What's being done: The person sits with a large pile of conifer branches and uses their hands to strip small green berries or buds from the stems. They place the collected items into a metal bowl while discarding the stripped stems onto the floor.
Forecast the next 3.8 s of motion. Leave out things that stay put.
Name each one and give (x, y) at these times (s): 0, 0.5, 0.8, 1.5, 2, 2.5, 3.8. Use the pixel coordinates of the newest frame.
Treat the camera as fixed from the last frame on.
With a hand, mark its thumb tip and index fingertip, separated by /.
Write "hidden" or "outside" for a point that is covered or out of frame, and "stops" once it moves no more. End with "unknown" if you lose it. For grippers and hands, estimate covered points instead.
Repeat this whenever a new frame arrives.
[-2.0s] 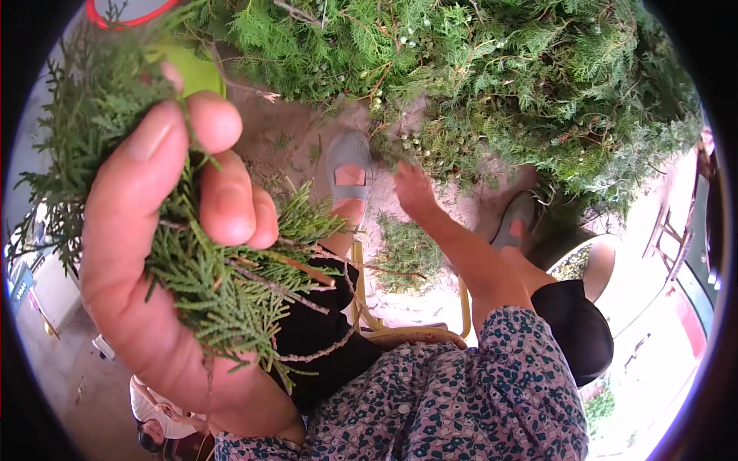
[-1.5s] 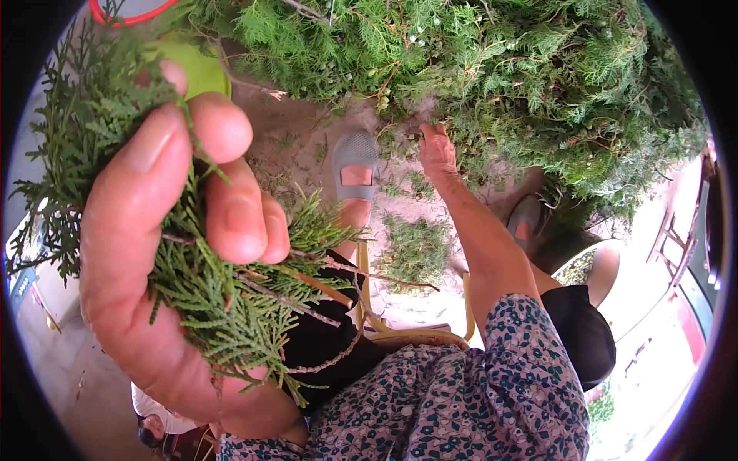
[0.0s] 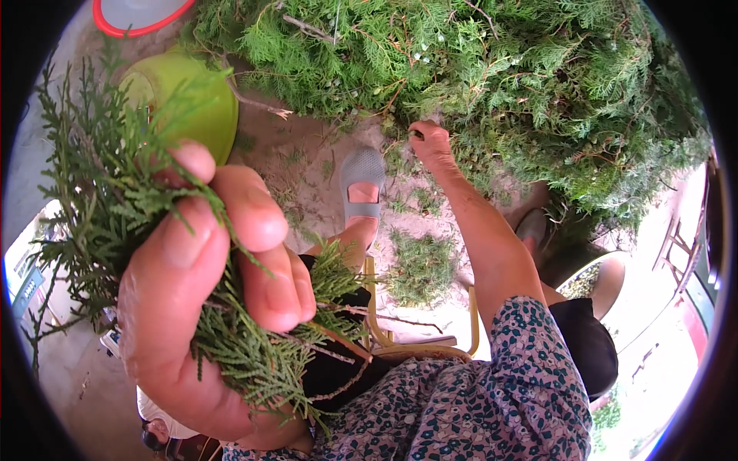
bunch of conifer sprigs: (208, 288) (223, 295) (231, 293) (214, 294) (204, 281) (301, 186) (181, 283)
left hand: (181, 212)/(195, 149) (191, 211)/(205, 151) (200, 213)/(216, 144) (177, 211)/(187, 155) (183, 201)/(198, 155) (384, 203)/(355, 161) (122, 204)/(158, 176)
right hand: (418, 139)/(413, 129) (426, 145)/(431, 140) (413, 158)/(419, 146) (429, 160)/(428, 155) (411, 160)/(418, 148) (366, 218)/(395, 182) (405, 170)/(403, 163)

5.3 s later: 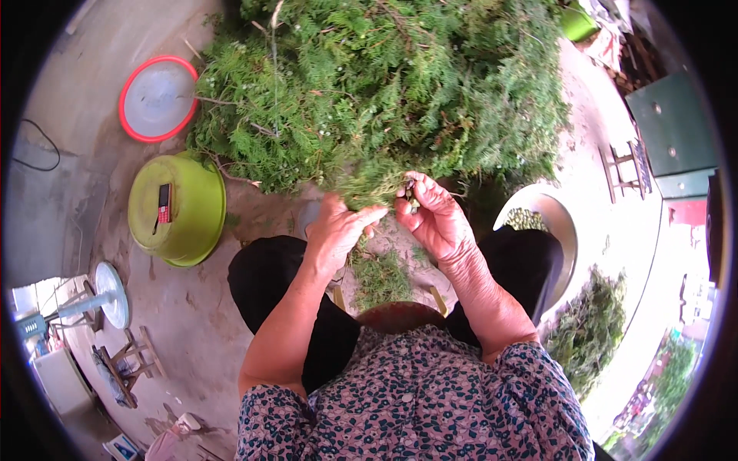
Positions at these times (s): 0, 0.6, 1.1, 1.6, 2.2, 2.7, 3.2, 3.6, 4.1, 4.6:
bunch of conifer sprigs: (367, 196) (382, 251) (382, 229) (446, 242) hidden hidden hidden hidden hidden hidden
leafy conifer sprig with berry cluster: hidden hidden hidden hidden hidden hidden hidden (390, 172) (417, 166) (402, 150)
left hand: (382, 205)/(381, 199) (389, 225)/(394, 222) (383, 221)/(407, 210) (435, 237)/(459, 214) (234, 185)/(261, 170) (244, 158)/(264, 152) (292, 100)/(301, 101) (278, 97)/(291, 95) (287, 92)/(297, 91) (376, 100)/(379, 130)
right hand: (427, 180)/(414, 173) (583, 229)/(589, 219) (384, 255)/(405, 216) (450, 263)/(451, 232) (629, 273)/(629, 265) (458, 156)/(452, 151) (409, 193)/(405, 187) (387, 189)/(384, 177) (425, 168)/(423, 162) (421, 146)/(412, 141)

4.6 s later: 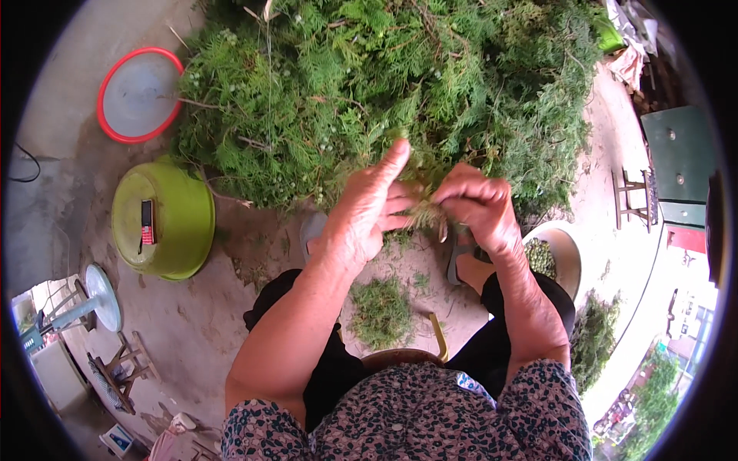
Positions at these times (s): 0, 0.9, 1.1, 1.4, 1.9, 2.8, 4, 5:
leafy conifer sprig with berry cluster: (424, 205) (405, 165) (410, 168) (414, 170) (420, 193) (424, 206) (432, 205) (422, 210)
left hand: (402, 149)/(397, 173) (424, 176)/(423, 160) (431, 184)/(427, 169) (432, 177)/(431, 162) (437, 171)/(438, 161) (442, 185)/(443, 180) (444, 179)/(445, 172) (443, 187)/(442, 190)
right hand: (449, 207)/(441, 202) (440, 212)/(446, 189) (431, 182)/(444, 164) (471, 171)/(464, 163) (447, 177)/(446, 174) (480, 159)/(467, 171) (498, 154)/(486, 156) (473, 177)/(463, 168)

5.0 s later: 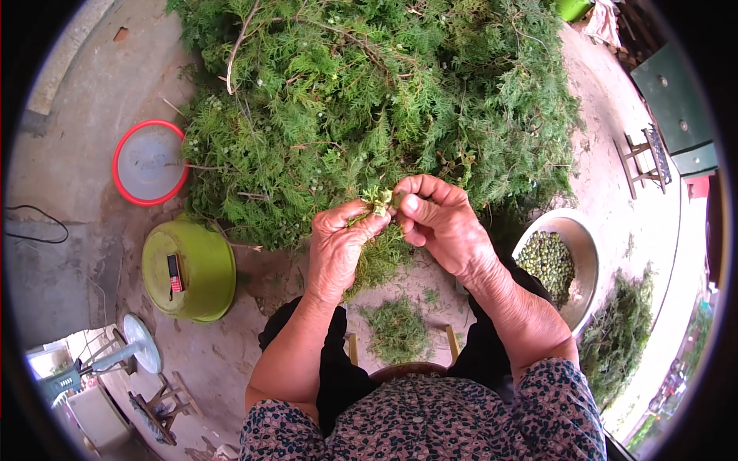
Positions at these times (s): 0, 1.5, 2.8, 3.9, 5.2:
leafy conifer sprig with berry cluster: (376, 234) (378, 235) (620, 248) hidden hidden
left hand: (385, 212)/(387, 213) (385, 205)/(391, 206) (304, 185)/(313, 179) (252, 198)/(268, 185) (264, 193)/(277, 183)
right hand: (406, 197)/(398, 190) (473, 164)/(462, 161) (616, 263)/(612, 267) (427, 244)/(424, 231) (417, 225)/(420, 225)

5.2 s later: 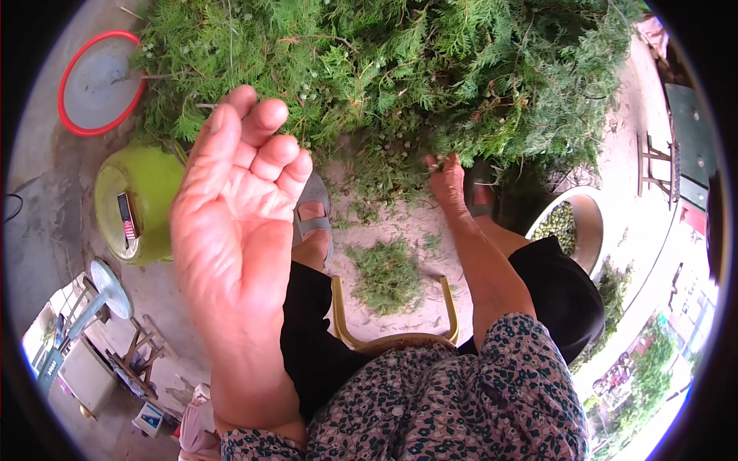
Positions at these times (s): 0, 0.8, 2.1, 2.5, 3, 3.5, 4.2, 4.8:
conifer sprig with long woody stem: (436, 159) (397, 212) (410, 429) (414, 419) (411, 403) (419, 401) (375, 390) (487, 389)
left hand: (218, 118)/(246, 96) (415, 213)/(420, 193) (407, 421)/(428, 421) (412, 407)/(425, 417) (405, 386)/(426, 396) (431, 387)/(438, 388) (371, 365)/(403, 370) (478, 363)/(483, 352)
right hand: (430, 159)/(434, 160) (526, 319)/(491, 305) (627, 317)/(628, 304) (440, 449)/(449, 426) (455, 438)/(457, 435) (476, 415)/(481, 407) (587, 337)/(589, 328) (509, 401)/(519, 389)

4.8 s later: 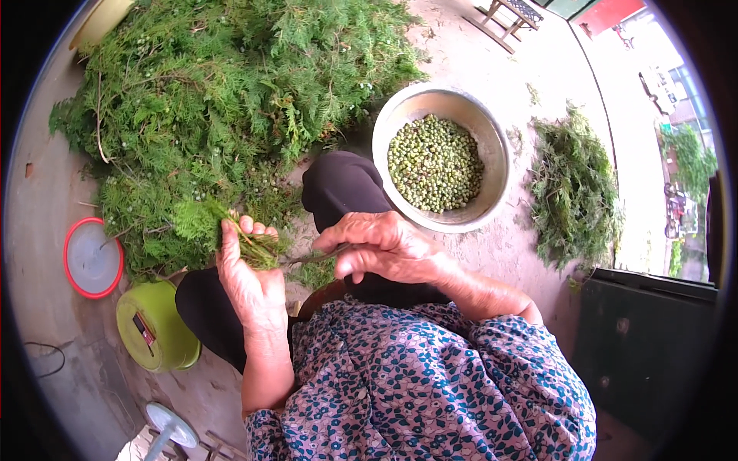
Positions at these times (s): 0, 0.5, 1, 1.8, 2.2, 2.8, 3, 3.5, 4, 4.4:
conifer sprig with long woody stem: (254, 242) (537, 78) hidden hidden hidden hidden hidden hidden hidden hidden
left hand: (225, 225)/(235, 222) (239, 225)/(242, 214) (166, 207)/(170, 204) (130, 211)/(135, 205) (132, 209)/(137, 201) (133, 205)/(139, 197) stops
right hand: (349, 263)/(326, 239) (550, 125)/(561, 122) (345, 112)/(340, 97) (325, 229)/(316, 219) (333, 206)/(329, 202) (323, 196)/(315, 195) (319, 207)/(310, 206) (327, 236)/(318, 233) (305, 222)/(300, 216) (307, 217)/(305, 213)

